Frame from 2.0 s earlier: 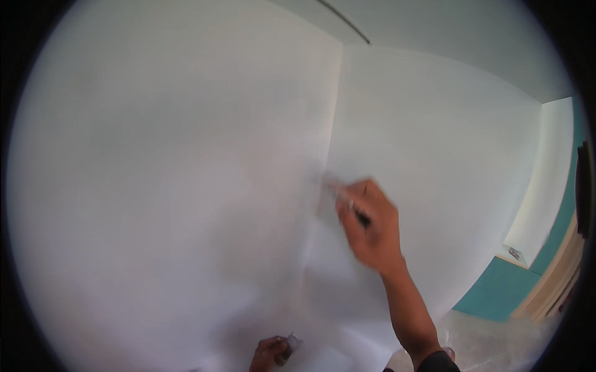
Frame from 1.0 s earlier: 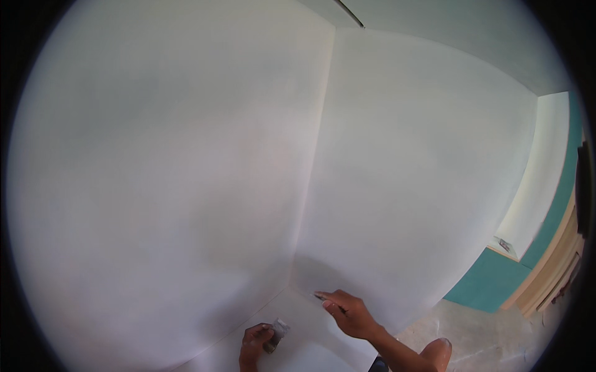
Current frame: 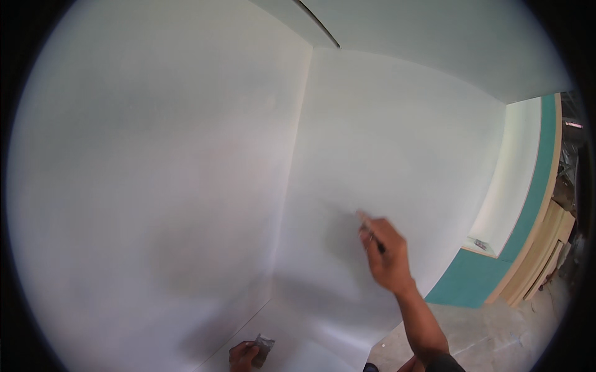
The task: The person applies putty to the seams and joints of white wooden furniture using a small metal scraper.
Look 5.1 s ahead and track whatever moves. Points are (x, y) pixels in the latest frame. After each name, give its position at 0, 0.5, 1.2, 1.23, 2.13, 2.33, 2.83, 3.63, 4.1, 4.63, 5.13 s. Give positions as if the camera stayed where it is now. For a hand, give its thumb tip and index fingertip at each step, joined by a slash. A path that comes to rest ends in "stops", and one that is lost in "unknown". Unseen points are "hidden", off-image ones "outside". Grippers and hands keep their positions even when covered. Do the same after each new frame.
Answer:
small narrow metal scraper: (370, 231) (368, 59) (365, 56) (365, 57) (367, 55) (365, 58) (283, 339) (325, 321) (363, 76) (357, 59) (350, 54)
wide putty-covered metal scraper: (262, 350) (266, 348) (263, 346) (263, 346) (260, 347) (261, 347) (278, 349) (266, 349) (286, 347) (291, 345) (278, 345)
left hand: (257, 346)/(260, 347) (259, 348)/(263, 348) (257, 350)/(262, 349) (256, 350)/(261, 349) (255, 352)/(260, 350) (255, 351)/(259, 349) (270, 351)/(276, 352) (262, 348)/(269, 349) (274, 350)/(280, 350) (280, 352)/(286, 351) (271, 355)/(277, 354)
right hand: (367, 236)/(361, 213) (371, 66)/(365, 55) (367, 64)/(363, 55) (367, 66)/(363, 57) (371, 64)/(368, 59) (372, 68)/(368, 63) (298, 341)/(281, 334) (330, 325)/(316, 318) (358, 90)/(365, 91) (354, 57)/(353, 71) (348, 54)/(347, 68)

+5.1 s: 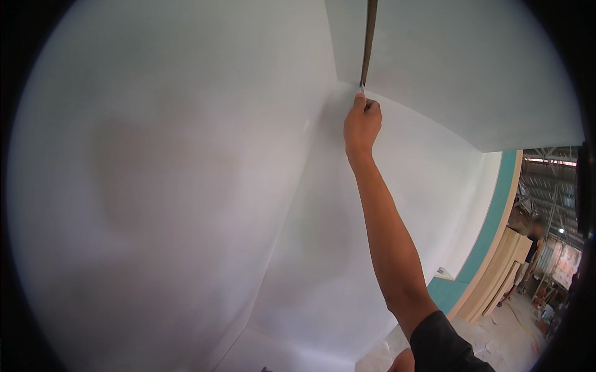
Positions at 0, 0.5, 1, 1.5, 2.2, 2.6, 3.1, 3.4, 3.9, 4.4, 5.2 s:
small narrow metal scraper: (363, 95) (364, 95) (356, 125) outside (380, 219) (369, 97) (422, 127) (394, 313) (338, 364) (313, 363) (308, 348)
wide putty-covered metal scraper: (266, 370) outside outside outside outside outside outside outside outside outside outside
left hand: outside outside outside outside outside outside outside outside outside outside/(277, 371) outside
right hand: (363, 95)/(357, 107) (363, 90)/(354, 100) (351, 136)/(346, 142) outside/(278, 370) (381, 231)/(375, 216) (377, 106)/(374, 99) (430, 141)/(423, 134) (407, 315)/(402, 297) (341, 366)/(337, 361) (316, 365)/(315, 361) (309, 349)/(310, 346)

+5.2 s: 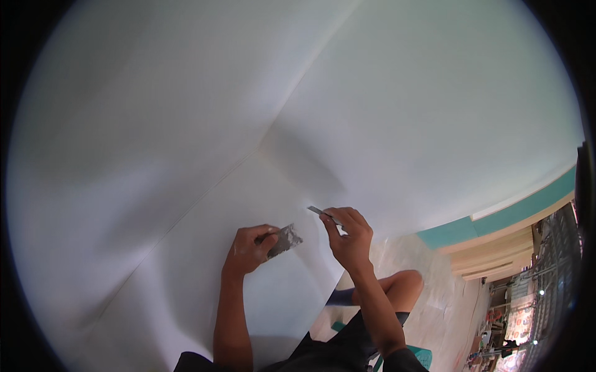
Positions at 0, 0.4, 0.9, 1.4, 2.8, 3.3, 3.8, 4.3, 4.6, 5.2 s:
small narrow metal scraper: (323, 214) (491, 126) hidden hidden hidden hidden hidden hidden hidden hidden
right hand: (325, 217)/(327, 212) (488, 125)/(494, 125) unknown

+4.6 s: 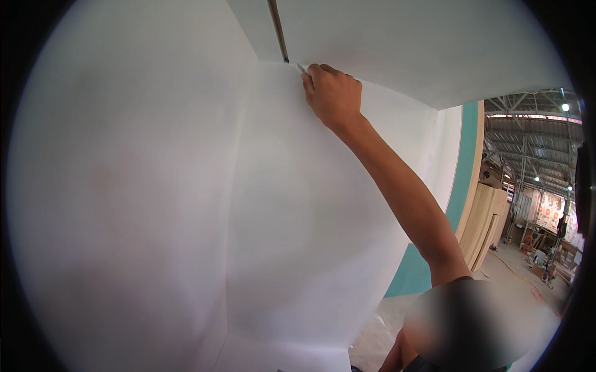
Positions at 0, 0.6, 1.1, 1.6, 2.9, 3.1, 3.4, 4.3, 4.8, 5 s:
small narrow metal scraper: (304, 73) (347, 79) (358, 88) (326, 69) (339, 368) (314, 371) (313, 371) (383, 143) (385, 84) (408, 98)
right hand: (306, 77)/(315, 82) (350, 81)/(359, 89) (358, 92)/(366, 97) (328, 75)/(334, 77) (343, 370)/(339, 366) outside/(315, 370) (316, 371)/(312, 370) (387, 150)/(385, 148) (391, 86)/(395, 87) (406, 98)/(410, 101)

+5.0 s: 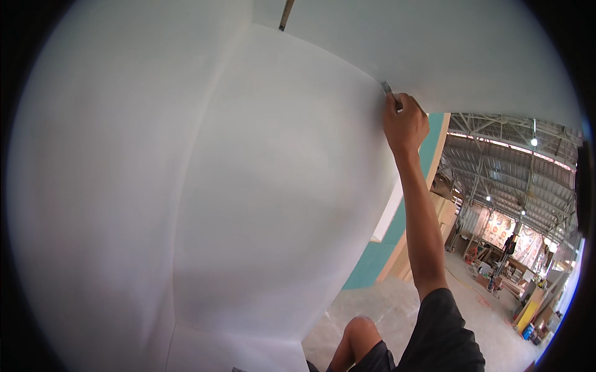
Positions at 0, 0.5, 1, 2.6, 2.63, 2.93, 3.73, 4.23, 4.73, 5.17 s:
small narrow metal scraper: (391, 95) (373, 81) (403, 105) (376, 99) (369, 93) (339, 66) (411, 113) (403, 113) (414, 122) (402, 113)
wide putty-covered metal scraper: (238, 370) hidden hidden (225, 371) (224, 371) hidden hidden hidden hidden hidden
right hand: (389, 94)/(392, 99) (374, 83)/(378, 88) (402, 104)/(406, 111) (379, 100)/(385, 105) (370, 96)/(377, 101) (339, 70)/(344, 74) (411, 110)/(419, 120) (404, 115)/(410, 121) (415, 123)/(419, 129) (405, 115)/(409, 125)

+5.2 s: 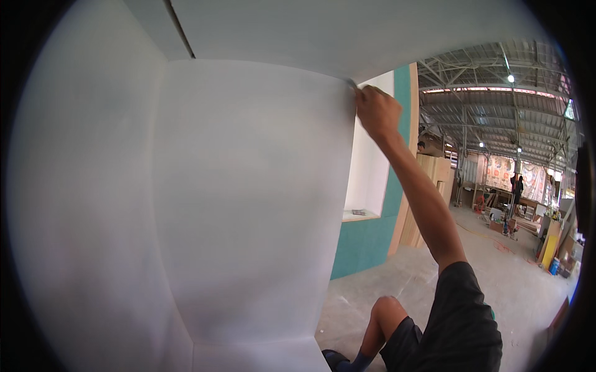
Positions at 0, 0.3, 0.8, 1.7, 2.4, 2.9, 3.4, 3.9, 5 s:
small narrow metal scraper: (355, 88) (398, 124) (327, 341) outside outside (337, 322) (317, 351) (328, 340) (320, 342)
right hand: (358, 89)/(366, 98) (397, 124)/(405, 133) (328, 338)/(324, 342) outside outside (332, 327)/(332, 324) (318, 340)/(321, 350) (333, 340)/(326, 341) (329, 341)/(317, 342)

